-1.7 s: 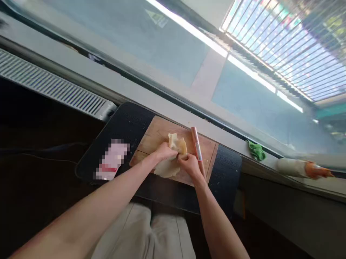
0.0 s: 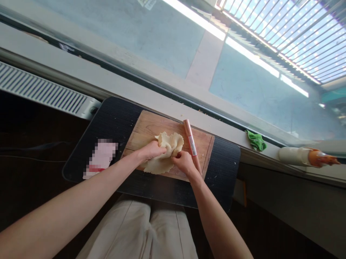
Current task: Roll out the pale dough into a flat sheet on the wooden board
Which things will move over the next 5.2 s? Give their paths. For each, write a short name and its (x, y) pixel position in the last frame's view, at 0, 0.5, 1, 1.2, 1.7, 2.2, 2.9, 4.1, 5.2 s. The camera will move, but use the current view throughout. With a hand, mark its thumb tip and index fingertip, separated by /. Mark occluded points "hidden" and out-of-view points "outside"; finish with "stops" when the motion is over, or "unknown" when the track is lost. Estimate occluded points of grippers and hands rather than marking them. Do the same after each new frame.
pale dough sheet: (164, 153) (163, 153) (162, 152) (162, 155) (160, 148) (147, 154) (149, 152) stops
left hand: (166, 152)/(167, 151) (165, 155)/(168, 153) (167, 151)/(168, 149) (166, 152)/(168, 152) (159, 150)/(160, 144) (149, 152)/(151, 149) (144, 146)/(143, 146) (142, 146)/(142, 146) unknown
right hand: (173, 158)/(174, 159) (170, 156)/(172, 158) (171, 155)/(174, 157) (170, 156)/(171, 156) (180, 145)/(173, 148) (157, 152)/(155, 157) (174, 155)/(177, 151) (176, 148)/(177, 148) (174, 143)/(175, 145)

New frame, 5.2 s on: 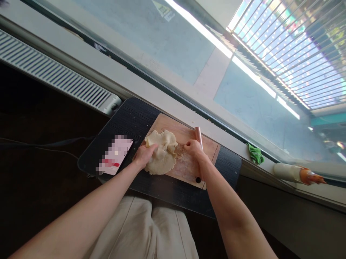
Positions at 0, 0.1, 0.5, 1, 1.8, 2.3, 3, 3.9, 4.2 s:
pale dough sheet: (162, 150) (162, 150) (162, 151) (162, 151) (162, 151) (161, 151) (173, 152) stops
right hand: (186, 146)/(185, 147) (189, 146)/(188, 147) (186, 151)/(188, 150) (186, 147)/(187, 148) (184, 153)/(183, 154) (184, 151)/(183, 151) (188, 155)/(185, 153) (187, 148)/(185, 148) (184, 158)/(182, 158)

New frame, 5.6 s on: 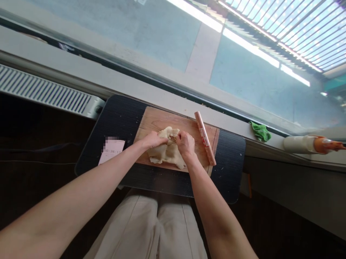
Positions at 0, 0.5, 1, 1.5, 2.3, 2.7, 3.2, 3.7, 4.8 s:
pale dough sheet: (168, 149) (169, 150) (169, 148) (170, 148) (173, 147) (173, 145) (172, 141) (173, 144) (216, 171)
left hand: (169, 141)/(164, 141) (175, 135)/(170, 139) (174, 130)/(169, 135) (171, 132)/(170, 132) (166, 159)/(164, 156) (169, 159)/(168, 156) (162, 150)/(165, 150) (163, 156)/(163, 149) (198, 151)/(202, 143)
right hand: (179, 136)/(178, 138) (177, 136)/(175, 137) (180, 132)/(178, 135) (182, 134)/(182, 131) (187, 162)/(186, 164) (190, 157)/(188, 156) (179, 147)/(179, 146) (188, 150)/(189, 152) (247, 172)/(228, 154)

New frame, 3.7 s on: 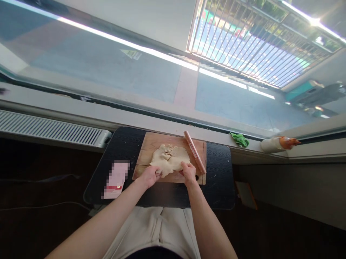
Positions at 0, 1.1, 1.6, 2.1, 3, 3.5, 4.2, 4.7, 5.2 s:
pale dough sheet: (169, 159) (198, 167) (200, 166) (182, 172) (189, 165) (191, 174) (191, 165) (177, 159) (172, 160)
left hand: (162, 170)/(162, 164) (184, 154)/(187, 151) (188, 156)/(190, 150) (182, 155)/(182, 151) (186, 149)/(185, 148) (189, 153)/(187, 150) (181, 170)/(183, 161) (176, 146)/(178, 146) (166, 154)/(164, 156)
right hand: (182, 162)/(183, 164) (214, 162)/(204, 155) (246, 150)/(218, 142) (200, 165)/(200, 160) (196, 156)/(191, 152) (200, 162)/(191, 156) (196, 150)/(192, 145) (184, 147)/(181, 148) (178, 156)/(180, 153)

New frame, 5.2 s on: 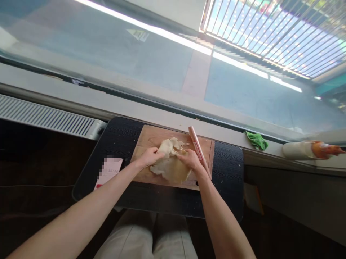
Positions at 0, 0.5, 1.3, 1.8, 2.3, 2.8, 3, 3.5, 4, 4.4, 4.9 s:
copper-pink roll (rolling pin): (200, 152) (200, 152) (200, 152) (200, 152) (200, 152) (200, 152) (200, 152) (200, 152) (200, 152) (199, 148) (177, 152)
left hand: (165, 154)/(162, 155) (166, 149)/(165, 150) (170, 149)/(172, 149) (170, 143)/(168, 145) (170, 144)/(169, 146) (176, 146)/(173, 142) (176, 145)/(173, 144) (167, 144)/(164, 146) (165, 145)/(161, 145) (165, 145)/(163, 147) (169, 139)/(169, 133)
right hand: (179, 156)/(181, 153) (182, 152)/(180, 152) (180, 151)/(179, 154) (176, 146)/(178, 145) (177, 151)/(176, 152) (179, 153)/(177, 154) (180, 149)/(179, 151) (175, 152)/(175, 153) (201, 153)/(203, 151) (200, 158)/(201, 155) (181, 156)/(180, 152)

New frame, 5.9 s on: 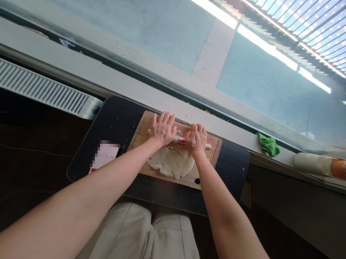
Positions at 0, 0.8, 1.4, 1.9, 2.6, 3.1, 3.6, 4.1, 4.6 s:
copper-pink roll (rolling pin): (180, 140) (179, 146) (178, 149) (177, 152) (178, 146) (177, 149) stops
left hand: (175, 129)/(175, 116) (172, 139)/(175, 127) (170, 146)/(173, 135) (169, 144)/(169, 131) (173, 138)/(176, 125) (172, 142)/(175, 130) (171, 139)/(173, 127) (168, 142)/(170, 132) (168, 145)/(171, 134)
right hand: (191, 133)/(190, 127) (185, 144)/(186, 136) (183, 152)/(186, 142) (186, 158)/(185, 149) (187, 145)/(188, 136) (185, 150)/(187, 140) (185, 148)/(187, 139) (185, 149)/(187, 140) (184, 152)/(187, 142)

